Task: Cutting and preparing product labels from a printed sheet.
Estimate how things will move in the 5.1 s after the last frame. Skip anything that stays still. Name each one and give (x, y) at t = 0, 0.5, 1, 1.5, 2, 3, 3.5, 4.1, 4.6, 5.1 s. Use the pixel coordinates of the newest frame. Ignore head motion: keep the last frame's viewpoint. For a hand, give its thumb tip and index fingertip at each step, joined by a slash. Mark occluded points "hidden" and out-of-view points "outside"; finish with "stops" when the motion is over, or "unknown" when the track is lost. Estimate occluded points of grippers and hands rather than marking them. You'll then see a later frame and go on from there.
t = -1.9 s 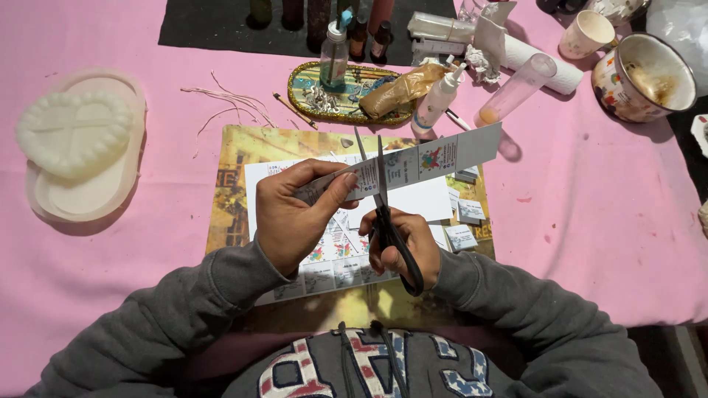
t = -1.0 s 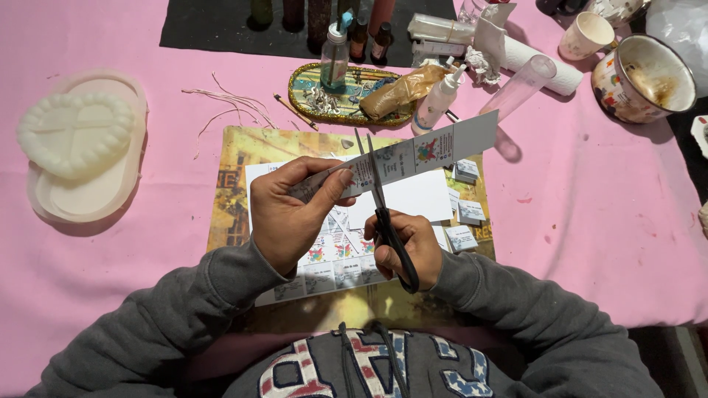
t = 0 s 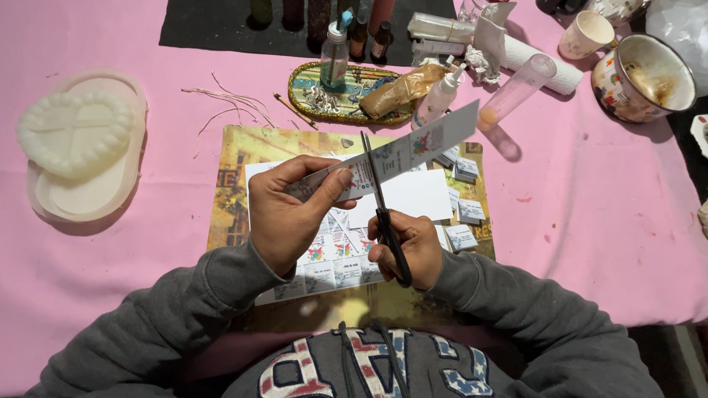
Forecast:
black-handled scissors: (383, 216) (403, 218) (441, 194) (423, 200) (389, 221) (388, 217) stops
small printed label card: hidden (340, 185) (368, 195) (358, 163) (355, 152) (361, 158) (359, 156) (356, 154) (356, 154) (364, 163)
left hand: (344, 177)/(349, 170) (347, 182)/(347, 180) (359, 193)/(345, 171) (353, 193)/(359, 170) (354, 192)/(356, 154) (357, 196)/(362, 160) (355, 194)/(359, 158) (356, 194)/(359, 156) (358, 194)/(359, 156) (361, 201)/(364, 165)
right hand: (369, 251)/(372, 240) (383, 252)/(378, 238) (395, 222)/(406, 194) (414, 212)/(405, 192) (395, 259)/(368, 228) (395, 256)/(368, 223) (391, 252)/(369, 223) (381, 250)/(371, 237) (373, 245)/(374, 239) (374, 244)/(375, 238)

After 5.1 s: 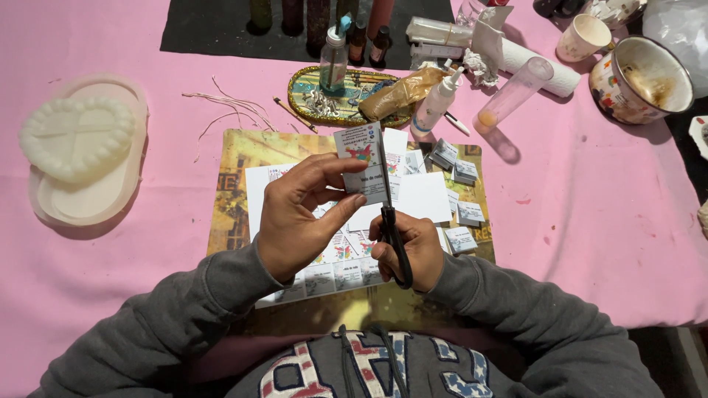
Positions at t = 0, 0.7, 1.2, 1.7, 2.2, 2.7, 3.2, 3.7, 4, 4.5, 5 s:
black-handled scissors: (388, 214) (393, 218) (404, 225) (361, 257) stops
small printed label card: (362, 165) (369, 174) (345, 159) (360, 178) (374, 198) (372, 198) (372, 204) (372, 209) (370, 204) stops
left hand: (359, 203)/(363, 167) (366, 211)/(371, 174) (349, 196)/(345, 154) (355, 206)/(357, 164) (367, 212)/(371, 181) (369, 211)/(368, 192) (364, 213)/(368, 201) (365, 212)/(369, 199) (360, 203)/(367, 192) (360, 199)/(365, 184) (358, 200)/(362, 187)
right hand: (373, 246)/(374, 240) (379, 253)/(375, 243) (393, 249)/(416, 227) (401, 275)/(388, 238) (379, 221)/(382, 182) (388, 210)/(386, 190) (387, 213)/(385, 198) (388, 213)/(385, 199) (388, 203)/(384, 186) (387, 199)/(380, 182) (380, 208)/(374, 181)

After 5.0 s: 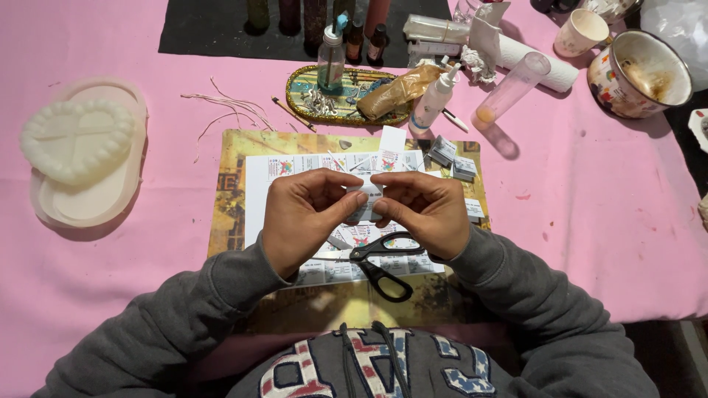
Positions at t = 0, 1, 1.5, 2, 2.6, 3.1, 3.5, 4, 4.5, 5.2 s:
small printed label card: (368, 202) (374, 223) (385, 209) (373, 226) (372, 213) (375, 219) (376, 196) (362, 203) (353, 228) (383, 230)
folded gray label card: (442, 150) (442, 150) (442, 150) (442, 150) (442, 150) (442, 150) (442, 150) (438, 146) (400, 166) (375, 195)
left hand: (358, 198)/(362, 186) (365, 224)/(363, 219) (348, 201)/(345, 199) (368, 227)/(362, 222) (356, 213)/(356, 208) (351, 216)/(353, 211) (363, 204)/(362, 200) (367, 213)/(338, 221) (385, 234)/(362, 222) (365, 249)/(379, 219)
right hand: (381, 206)/(375, 179) (382, 222)/(384, 214) (406, 200)/(406, 191) (382, 226)/(385, 215) (394, 203)/(389, 197) (389, 207)/(393, 207) (400, 184)/(396, 183) (436, 163)/(451, 145) (407, 184)/(417, 170) (387, 227)/(391, 204)

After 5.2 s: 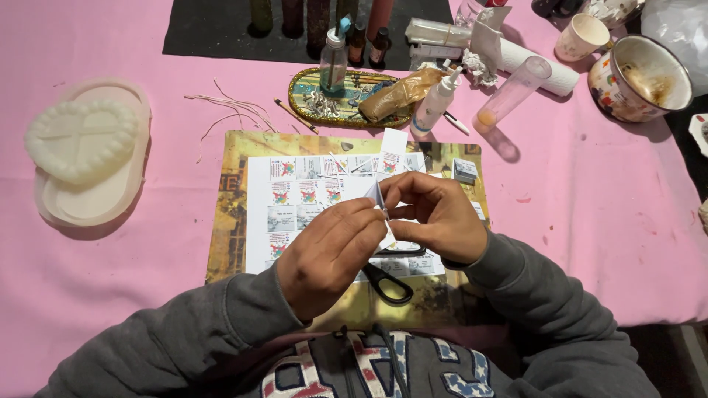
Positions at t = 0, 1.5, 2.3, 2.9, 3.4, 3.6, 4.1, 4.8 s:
black-handled scissors: (374, 269) (374, 269) (374, 269) (374, 269) (374, 269) (374, 269) (397, 296) (378, 279)
small printed label card: (385, 232) (386, 235) hidden hidden (432, 300) (432, 300) (432, 300) (419, 311)
folded gray label card: (377, 198) (384, 192) (420, 145) (419, 151) (437, 146) (442, 144) (441, 146) (437, 147)
left hand: (367, 252)/(381, 221) (367, 223)/(374, 199) (418, 293)/(410, 251) (416, 241)/(422, 214) (419, 233)/(423, 223) (419, 234)/(422, 218) (408, 281)/(418, 239) (390, 306)/(397, 287)
right hand: (389, 229)/(392, 207) (390, 208)/(394, 199) (422, 160)/(431, 151) (416, 171)/(431, 161) (431, 161)/(447, 151) stops

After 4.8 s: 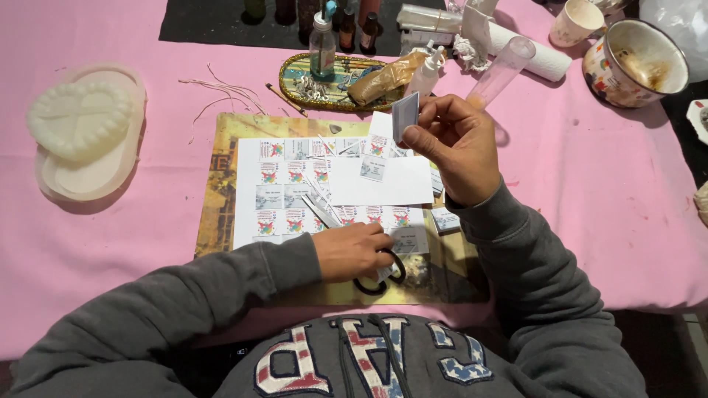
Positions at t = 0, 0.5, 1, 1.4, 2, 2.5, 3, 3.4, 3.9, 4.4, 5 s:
small printed label card: (383, 269) (371, 198) (342, 168) (347, 162) (356, 172) (345, 181) (342, 190) (346, 188) (437, 126) (425, 130) hidden
folded gray label card: (406, 116) (386, 131) (374, 157) (372, 159) (367, 170) (354, 181) (351, 192) (353, 190) (441, 127) (429, 130) hidden
left hand: (374, 283)/(382, 264) (365, 218)/(383, 211) (323, 197)/(336, 182) (324, 187)/(337, 174) (354, 210)/(344, 183) (350, 206)/(361, 158) (349, 200)/(363, 157) (344, 192)/(367, 164) (414, 375)/(457, 366) outside (385, 303)/(403, 241)
right hand: (409, 132)/(423, 125) (394, 147)/(403, 134) (380, 177)/(380, 157) (376, 183)/(382, 161) (385, 179)/(378, 168) (366, 195)/(370, 186) (356, 216)/(364, 198) (358, 212)/(370, 199) (432, 135)/(446, 125) (418, 146)/(428, 125) (409, 131)/(415, 126)

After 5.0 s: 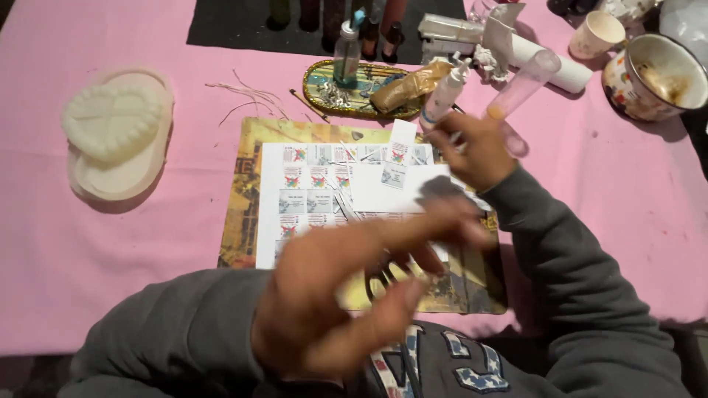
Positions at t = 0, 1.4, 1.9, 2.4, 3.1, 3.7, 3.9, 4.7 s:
black-handled scissors: (376, 271) (376, 271) (376, 271) (376, 271) (376, 271) (372, 248) (393, 243) (395, 179)
printed label strip with blank end: (398, 155) (393, 175) (407, 182) (367, 156) (374, 141) (369, 150) (361, 138) (376, 129)
left hand: (440, 306)/(457, 246) (564, 384)/outside (290, 205)/(289, 262) (335, 178)/(301, 120) (359, 181)/(353, 125) (354, 180)/(354, 127) (349, 173)/(346, 117) (364, 174)/(359, 119)
right hand: (430, 137)/(436, 132) (419, 120)/(415, 110) (432, 137)/(428, 125) (412, 165)/(412, 150) (403, 228)/(411, 213) (393, 282)/(388, 257) (419, 274)/(417, 243) (407, 229)/(371, 210)

